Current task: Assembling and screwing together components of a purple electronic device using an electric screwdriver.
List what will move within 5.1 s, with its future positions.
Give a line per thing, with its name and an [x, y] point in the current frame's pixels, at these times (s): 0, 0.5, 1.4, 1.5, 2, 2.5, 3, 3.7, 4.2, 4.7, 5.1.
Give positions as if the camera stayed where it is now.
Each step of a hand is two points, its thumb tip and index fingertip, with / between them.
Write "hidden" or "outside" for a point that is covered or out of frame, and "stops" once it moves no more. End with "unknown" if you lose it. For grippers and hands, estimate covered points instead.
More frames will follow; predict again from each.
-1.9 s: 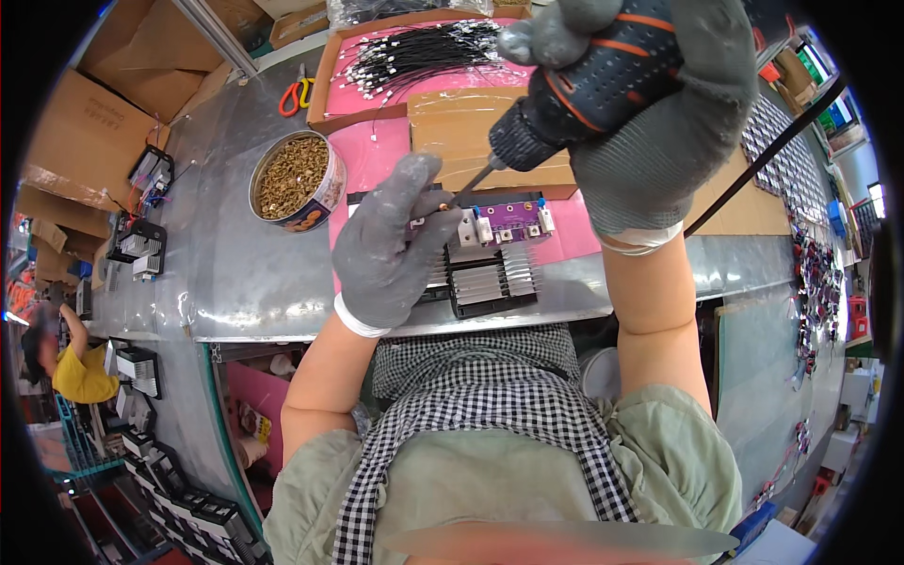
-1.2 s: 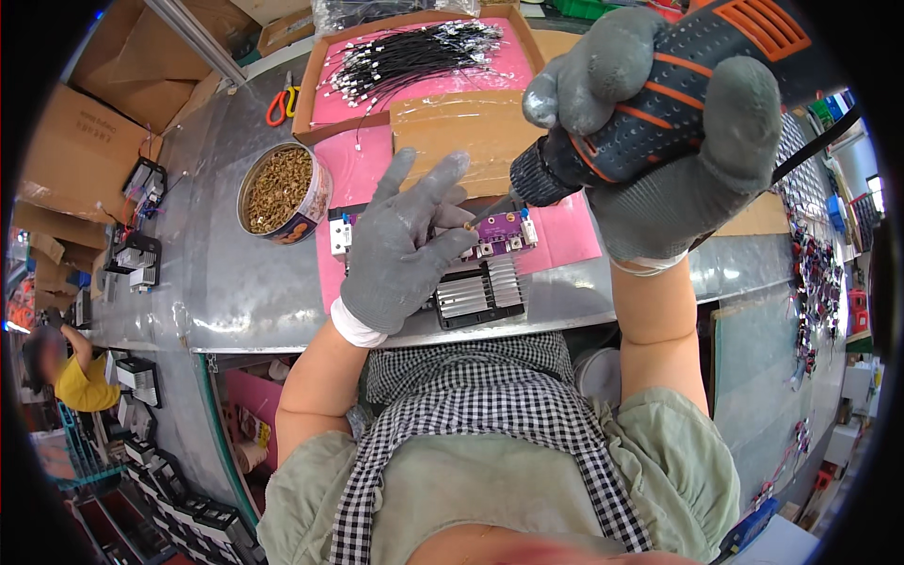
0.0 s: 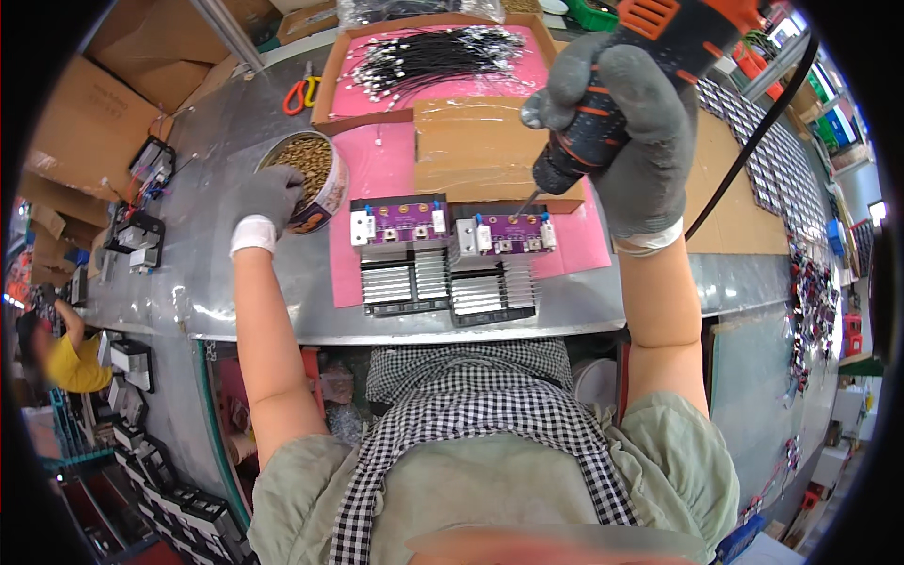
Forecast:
orange and black electric screwdriver: [636, 68] [624, 63] [731, 120] [733, 117] [672, 77] [621, 53] [677, 75] [695, 74] outside outside outside
black housing with heat sink: [403, 257] [403, 257] [403, 257] [403, 257] [403, 257] [403, 257] [403, 257] [403, 257] [441, 262] [414, 241] [415, 177]
black housing with heat sink: [496, 263] [496, 263] [496, 263] [496, 263] [501, 252] [500, 251] [501, 252] [501, 251] [506, 252] [509, 226] [527, 190]
small brass screw: hidden hidden [469, 218] [477, 217] [502, 200] [497, 204] [497, 205] [497, 205] hidden hidden hidden
left hand: [298, 178]/[292, 165] [364, 181]/[363, 169] [479, 235]/[476, 189] [483, 232]/[468, 181] [514, 242]/[470, 139] [504, 241]/[474, 149] [506, 244]/[472, 154] [515, 242]/[472, 152] [471, 237]/[441, 151] [429, 241]/[407, 159] [445, 259]/[449, 238]

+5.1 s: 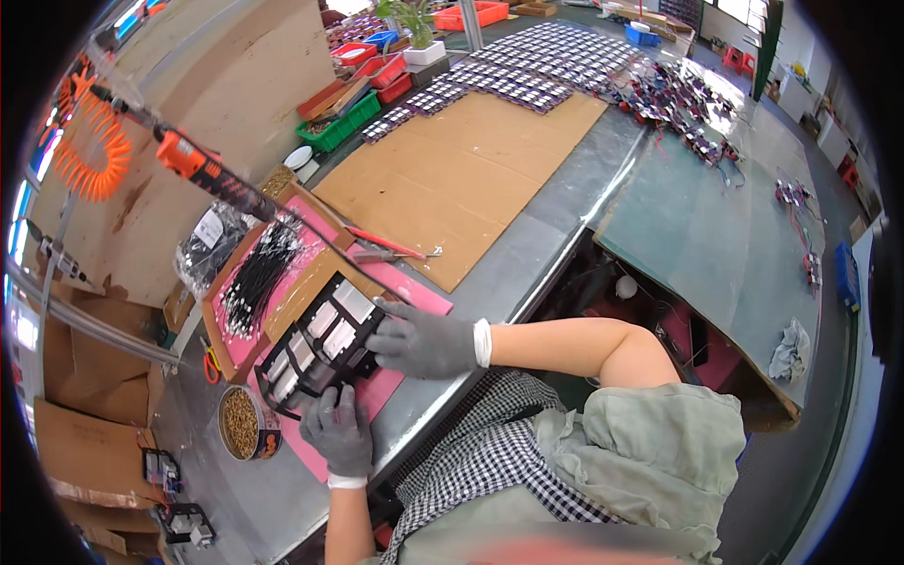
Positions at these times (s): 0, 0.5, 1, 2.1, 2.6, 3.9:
purple circuit board with wires: hidden hidden [727, 159] [662, 120] [426, 244] [245, 380]
left hand: [356, 403]/[343, 390] [335, 420]/[322, 410] [334, 397]/[325, 389] [303, 461]/[296, 452] [470, 363]/[403, 269] [314, 396]/[278, 359]
right hand: [403, 371]/[391, 358] [591, 201]/[594, 190] [701, 178]/[711, 171] [650, 142]/[670, 78] [539, 219]/[409, 92] [191, 355]/[163, 348]

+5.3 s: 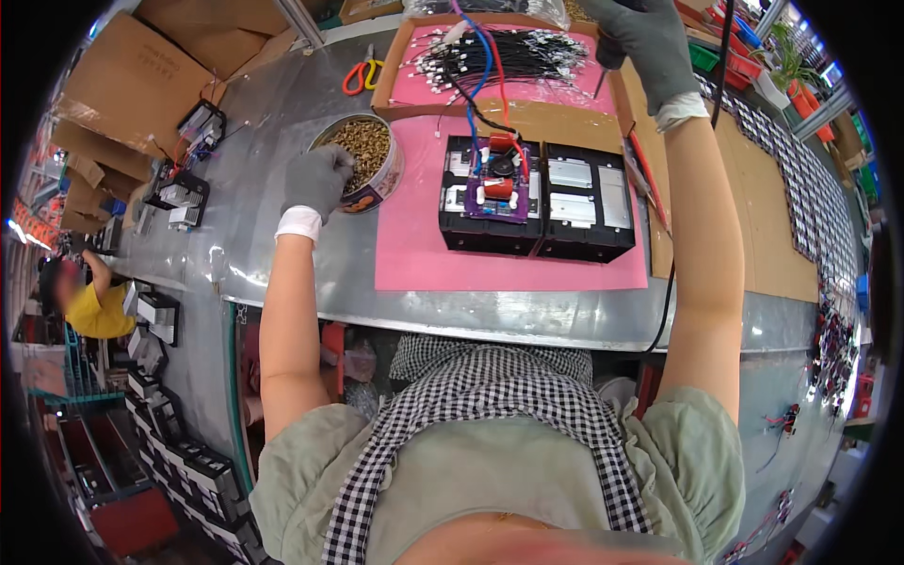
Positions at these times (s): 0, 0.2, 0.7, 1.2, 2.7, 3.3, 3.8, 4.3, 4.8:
orange and black electric screwdriver: [624, 17] [643, 11] [614, 15] [570, 31] [570, 53] [561, 25] [464, 28] [456, 41] [435, 42]
small brass screw: hidden hidden hidden [412, 194] [530, 157] hidden hidden hidden hidden
left hand: [349, 172]/[346, 161] [352, 162]/[351, 153] [341, 159]/[338, 145] [436, 206]/[424, 150] [506, 210]/[498, 132] [352, 177]/[352, 170] [345, 173]/[344, 164] [347, 182]/[348, 170] [373, 193]/[359, 154]
right hand: outside [606, 6]/outside [752, 44]/outside outside outside outside outside outside outside

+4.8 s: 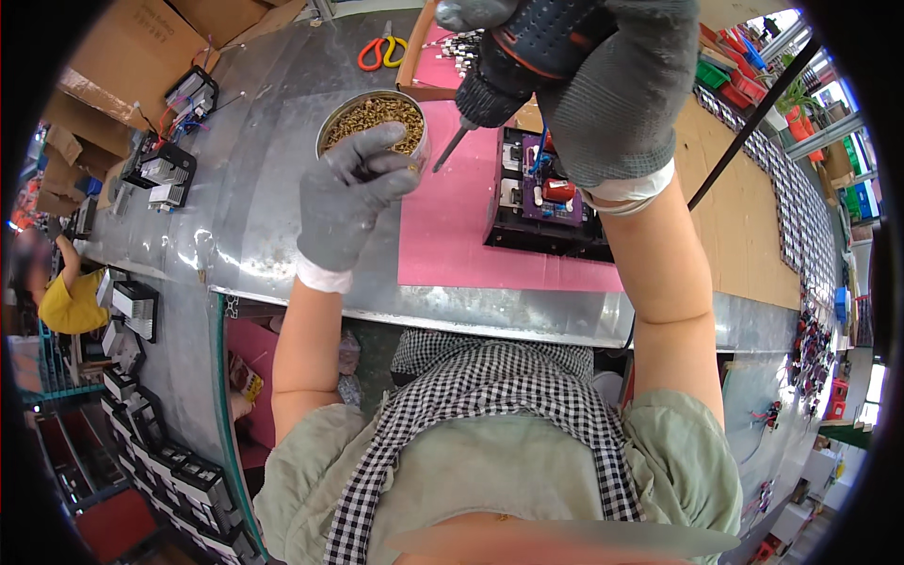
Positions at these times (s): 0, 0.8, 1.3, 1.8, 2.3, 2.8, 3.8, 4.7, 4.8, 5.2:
orange and black electric screwdriver: [551, 31] [630, 48] [582, 40] [580, 44] [580, 41] [603, 50] [658, 82] [731, 125] [727, 119] [719, 121]
small brass screw: [414, 167] [481, 159] hidden hidden hidden hidden hidden hidden hidden hidden
small brass screw: hidden hidden hidden hidden hidden hidden [493, 198] [628, 201] stops
left hand: [410, 178]/[396, 133] [487, 187]/[443, 95] [505, 222]/[529, 111] [511, 229]/[520, 134] [458, 141]/[455, 82] [386, 155]/[391, 140] [464, 205]/[471, 152] [541, 231]/[537, 139] [525, 235]/[525, 149] [528, 243]/[520, 194]

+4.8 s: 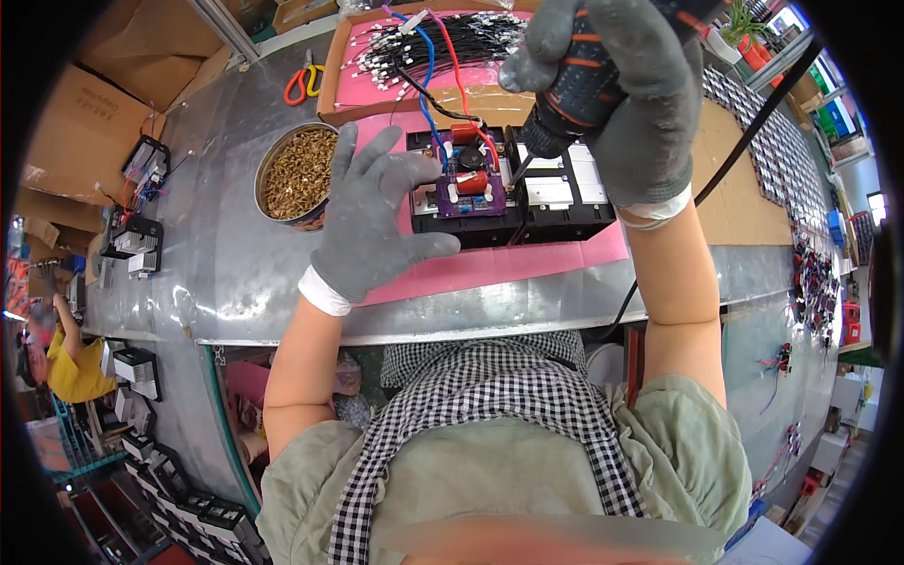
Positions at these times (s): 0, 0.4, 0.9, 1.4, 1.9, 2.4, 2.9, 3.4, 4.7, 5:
orange and black electric screwdriver: [605, 49] [598, 56] [557, 54] [567, 42] [521, 29] [524, 67] [660, 47] [744, 60] [489, 48] [427, 43]
black housing with heat sink: [462, 195] [467, 195] [471, 203] [465, 201] [465, 201] [465, 201] [465, 201] [465, 201] [475, 210] [470, 213]
small brass screw: hidden hidden hidden hidden hidden [376, 273] [506, 190] [613, 133] hidden hidden
left hand: [456, 236]/[431, 152] [464, 243]/[444, 196] [466, 233]/[442, 190] [305, 189]/[304, 179] [302, 172]/[290, 132] [409, 248]/[380, 190] [391, 185]/[361, 127] [459, 76]/[448, 73] [436, 251]/[432, 198] [440, 254]/[436, 201]
right hand: [684, 44]/outside [647, 74]/outside [636, 18]/outside outside outside unknown

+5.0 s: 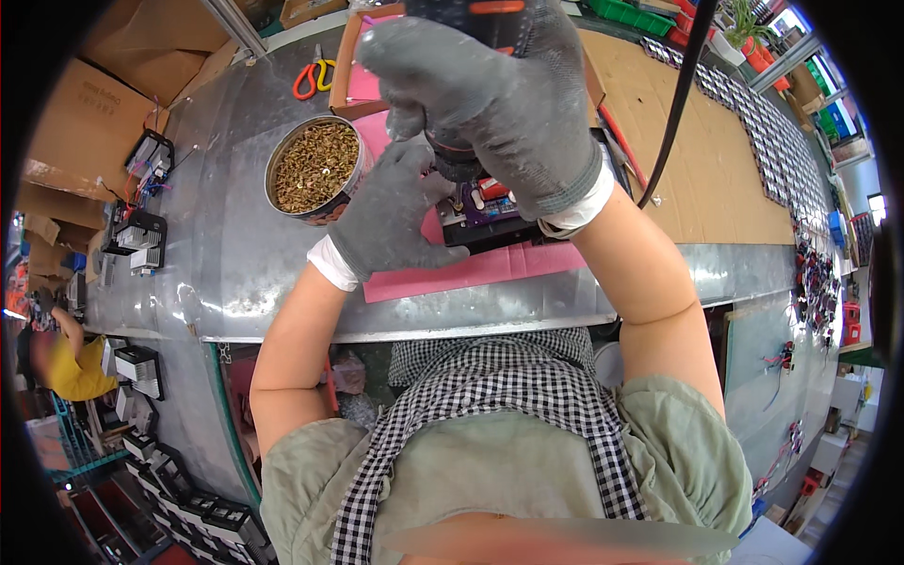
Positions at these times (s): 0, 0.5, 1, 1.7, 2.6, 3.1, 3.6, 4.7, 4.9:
orange and black electric screwdriver: [473, 35] [483, 63] [442, 100] [472, 38] [442, 40] [448, 46] [455, 44] [549, 49] [558, 45]
black housing with heat sink: [487, 209] [489, 199] [488, 208] [484, 194] [484, 190] stops
small brass screw: hidden [434, 208] [431, 223] [455, 205] [461, 209] [461, 208] [460, 207] [451, 216] [449, 212]
left hand: [455, 250]/[452, 196] [457, 249]/[455, 188] [457, 252]/[456, 198] [475, 258]/[413, 119] [485, 246]/[423, 138] unknown
right hand: [320, 121]/[337, 69] outside/[451, 8] [334, 55]/[373, 2] outside outside outside outside outside outside

